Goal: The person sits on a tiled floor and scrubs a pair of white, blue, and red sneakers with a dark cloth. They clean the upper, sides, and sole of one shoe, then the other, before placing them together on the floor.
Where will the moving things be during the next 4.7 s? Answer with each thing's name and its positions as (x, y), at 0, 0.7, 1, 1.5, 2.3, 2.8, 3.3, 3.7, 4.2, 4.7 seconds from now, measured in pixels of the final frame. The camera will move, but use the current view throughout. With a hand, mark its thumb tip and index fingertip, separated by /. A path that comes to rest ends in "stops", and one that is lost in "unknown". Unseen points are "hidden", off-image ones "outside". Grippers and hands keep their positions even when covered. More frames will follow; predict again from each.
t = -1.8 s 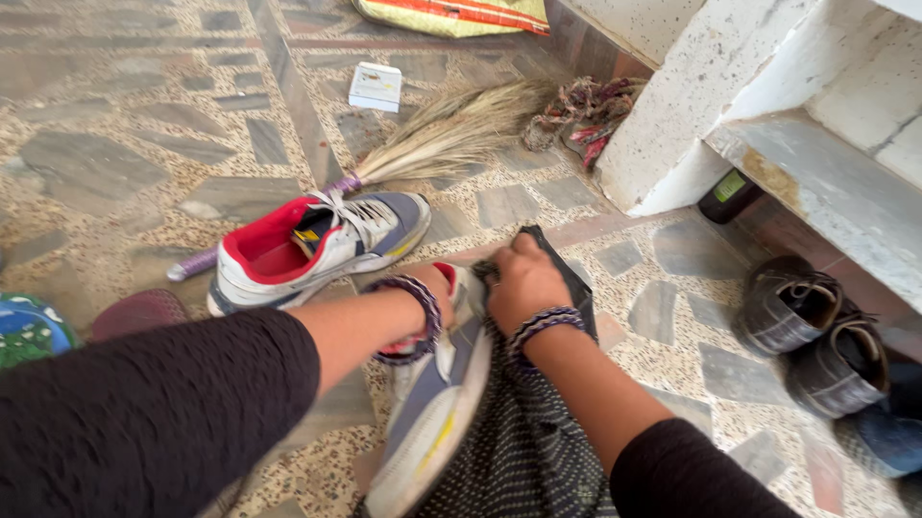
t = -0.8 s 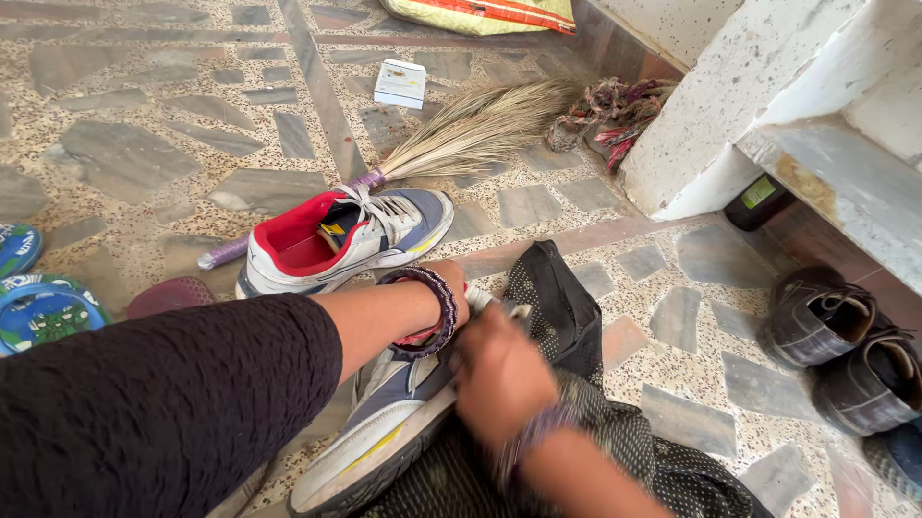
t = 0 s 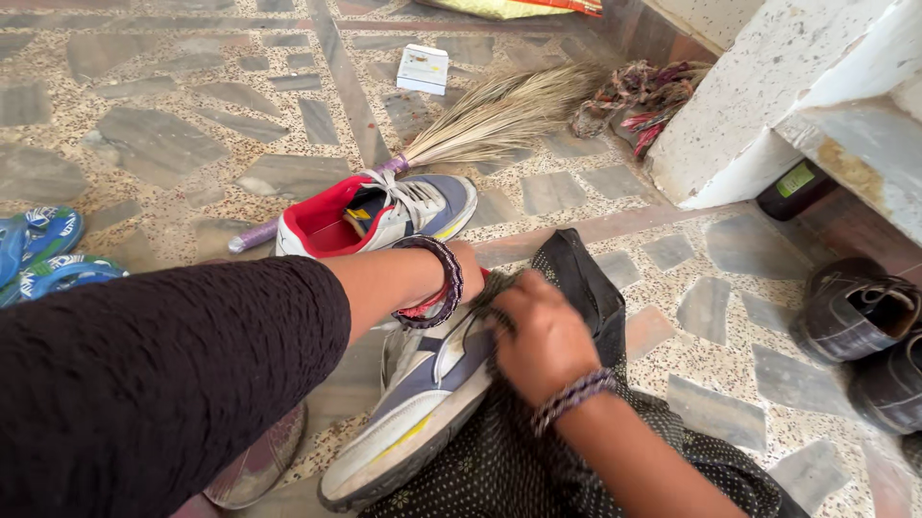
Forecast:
white, blue and red sneaker: (425, 386) (416, 389) (441, 376) (448, 378) (560, 183) (555, 164) (523, 198) (463, 272) (436, 343) (440, 356)
dark dotted cloth: (569, 417) (597, 417) (558, 419) (557, 426) (518, 419) (511, 408) (524, 385) (529, 391) (544, 419) (586, 419)
left hand: (450, 289)/(453, 287) (462, 272)/(455, 276) (494, 288)/(461, 279) (510, 303)/(476, 283) (563, 208)/(542, 189) (543, 180)/(532, 154) (536, 173)/(509, 161) (522, 218)/(496, 204) (506, 272)/(482, 264) (483, 278)/(456, 281)
right hand: (496, 325)/(494, 303) (453, 351)/(448, 329) (529, 292)/(533, 279) (546, 317)/(540, 298) (566, 276)/(582, 255) (572, 271)/(588, 248) (567, 263)/(586, 239) (570, 258)/(584, 238) (542, 288)/(551, 266) (506, 296)/(515, 274)

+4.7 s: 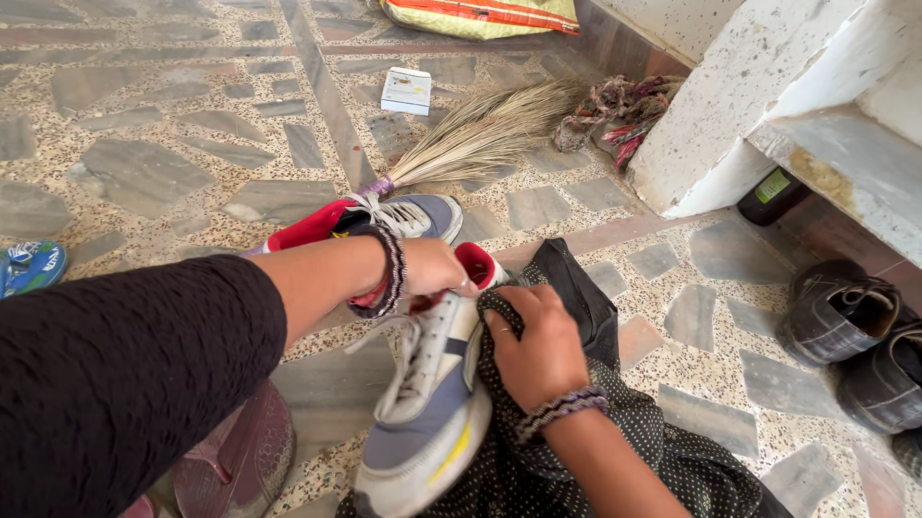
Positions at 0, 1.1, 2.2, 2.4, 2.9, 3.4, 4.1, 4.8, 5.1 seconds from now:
white, blue and red sneaker: (432, 374) (403, 415) (389, 407) (401, 414) (394, 400) (386, 396) (407, 366) (395, 308) (420, 345)
dark dotted cloth: (576, 432) (575, 402) (561, 415) (564, 411) (562, 411) (568, 419) (535, 429) (507, 448) outside
left hand: (471, 294)/(445, 298) (447, 350)/(432, 344) (417, 343)/(396, 331) (409, 332)/(388, 323) (436, 329)/(397, 317) (425, 342)/(388, 327) (396, 281)/(377, 296) (386, 270)/(353, 279) (416, 276)/(387, 286)
right hand: (492, 312)/(500, 291) (463, 355)/(466, 328) (432, 437)/(433, 414) (455, 432)/(451, 410) (452, 478)/(441, 452) (423, 446)/(419, 420) (531, 386)/(524, 358) (529, 365)/(521, 338) (496, 516)/(475, 476)

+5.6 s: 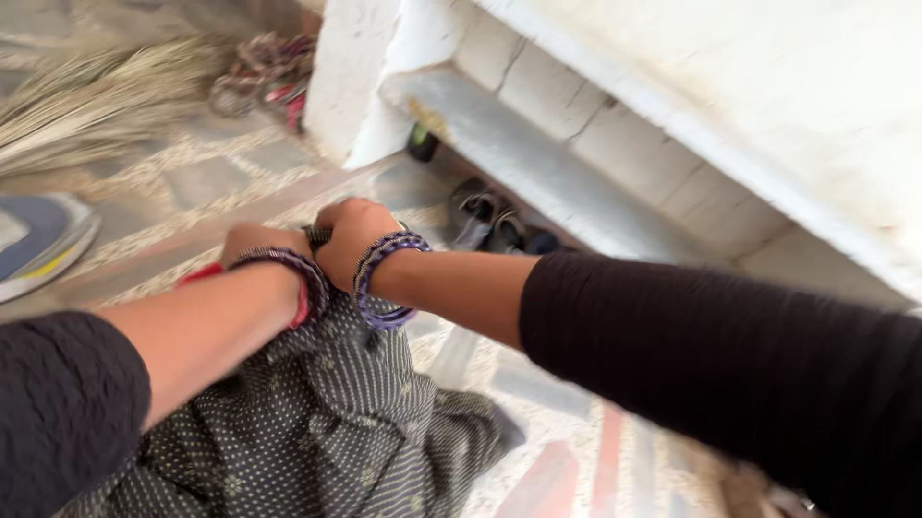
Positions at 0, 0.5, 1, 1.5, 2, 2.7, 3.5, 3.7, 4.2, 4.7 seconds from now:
white, blue and red sneaker: (216, 270) (254, 246) (164, 346) (148, 383) (161, 386) (161, 393) (158, 392) (158, 396) (166, 390) (164, 385)
dark dotted cloth: (331, 410) (300, 443) (301, 427) (294, 427) (304, 435) (299, 429) (307, 438) (291, 439) (297, 421) (306, 405)
left hand: (288, 244)/(273, 259) (257, 249)/(243, 262) (90, 361)/(107, 343) (108, 346)/(126, 344) (123, 349)/(138, 363) (105, 359)/(139, 366) (113, 358)/(145, 359) (111, 359)/(146, 365) (89, 362)/(137, 379) (76, 350)/(134, 354)
right hand: (321, 245)/(316, 231) (273, 265)/(293, 240) (260, 277)/(246, 247) (152, 338)/(150, 313) (196, 348)/(177, 323) (227, 359)/(182, 328) (227, 354)/(199, 335) (232, 385)/(190, 353) (233, 345)/(194, 316) (229, 335)/(185, 320)

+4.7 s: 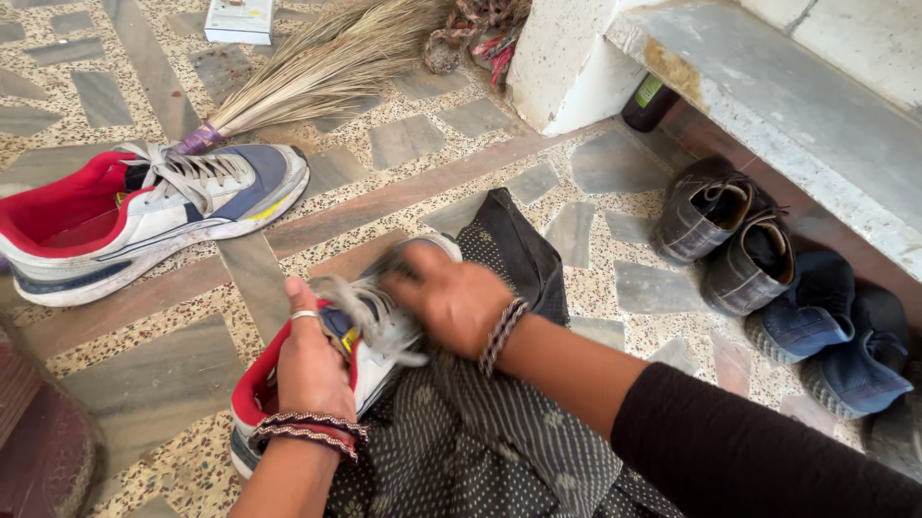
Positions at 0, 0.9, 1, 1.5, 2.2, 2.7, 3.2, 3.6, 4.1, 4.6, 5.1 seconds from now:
white, blue and red sneaker: (353, 338) (354, 334) (361, 331) (332, 316) (338, 320) (340, 320) (338, 313) (341, 312) (334, 315) (319, 318) (331, 315)
dark dotted cloth: (483, 410) (482, 411) (480, 405) (470, 419) (466, 412) (464, 414) (472, 417) (467, 407) (481, 397) (503, 349) (517, 333)
left hand: (291, 284)/(335, 299) (318, 280)/(353, 306) (336, 277)/(358, 302) (367, 355)/(371, 343) (380, 342)/(383, 350) (379, 343)/(382, 347) (366, 333)/(369, 337) (357, 334)/(361, 336) (360, 343)/(364, 345) (355, 339)/(365, 337) (355, 334)/(364, 328)
right hand: (419, 303)/(382, 277) (396, 316)/(366, 276) (436, 271)/(412, 245) (340, 356)/(301, 318) (401, 307)/(374, 265) (408, 308)/(383, 266) (415, 297)/(387, 263) (424, 298)/(379, 260) (404, 302)/(371, 269) (384, 324)/(346, 273) (402, 305)/(374, 261)

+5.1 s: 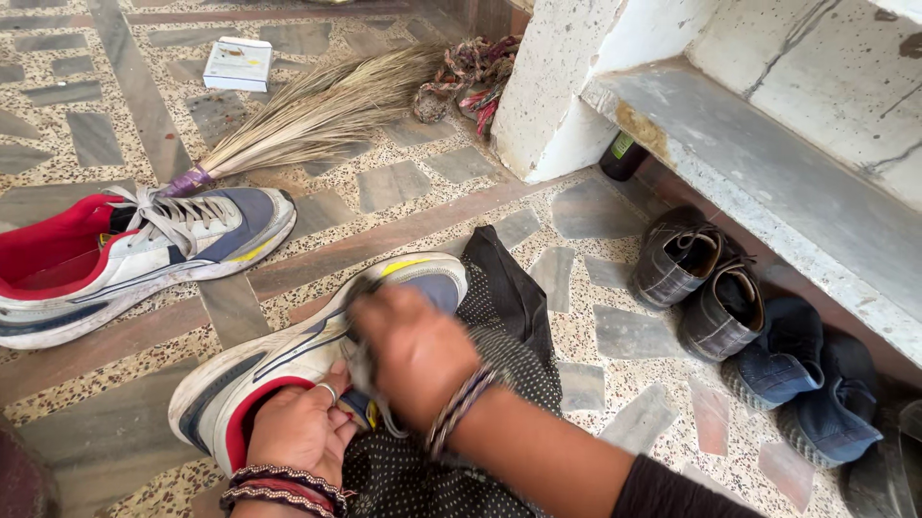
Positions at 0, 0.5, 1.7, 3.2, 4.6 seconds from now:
white, blue and red sneaker: (314, 357) (321, 355) (305, 358) (312, 371) (315, 396)
dark dotted cloth: (497, 377) (462, 420) (449, 420) (492, 408) (424, 421)
left hand: (337, 377)/(347, 370) (327, 369)/(332, 362) (312, 389)/(325, 369) (336, 413)/(336, 392) (276, 441)/(166, 373)
right hand: (386, 348)/(359, 306) (438, 299)/(416, 255) (453, 314)/(431, 259) (341, 439)/(301, 396) (364, 333)/(310, 351)

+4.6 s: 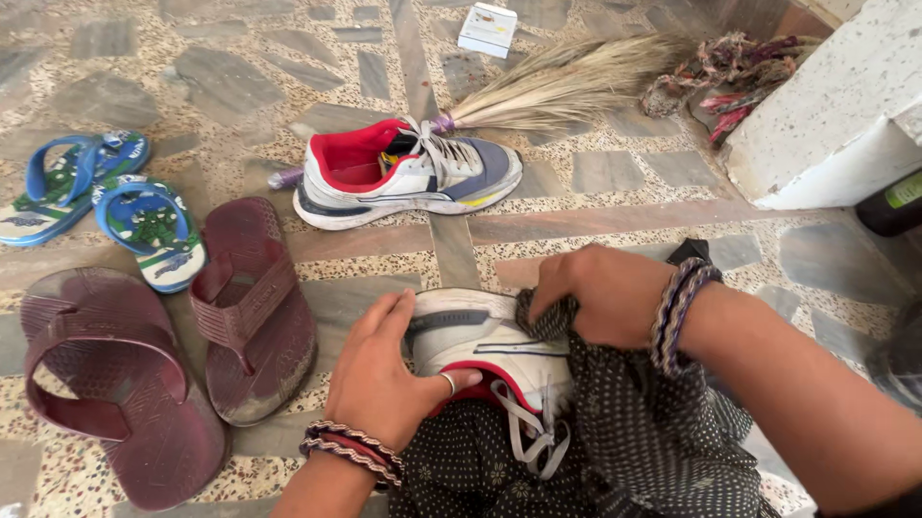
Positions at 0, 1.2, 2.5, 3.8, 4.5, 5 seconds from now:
white, blue and red sneaker: (511, 357) (524, 349) (500, 336) (484, 325) (556, 349) (544, 363)
dark dotted cloth: (619, 424) (622, 478) (577, 435) (674, 393) (649, 409) (653, 430)
left hand: (472, 381)/(402, 289) (484, 343)/(520, 294) (472, 318)/(526, 268) (458, 274)/(481, 252) (561, 347)/(580, 312) (536, 357)/(574, 328)
right hand: (580, 317)/(524, 314) (626, 355)/(592, 316) (600, 310)/(584, 258) (555, 363)/(537, 297) (640, 281)/(613, 243) (654, 318)/(638, 267)

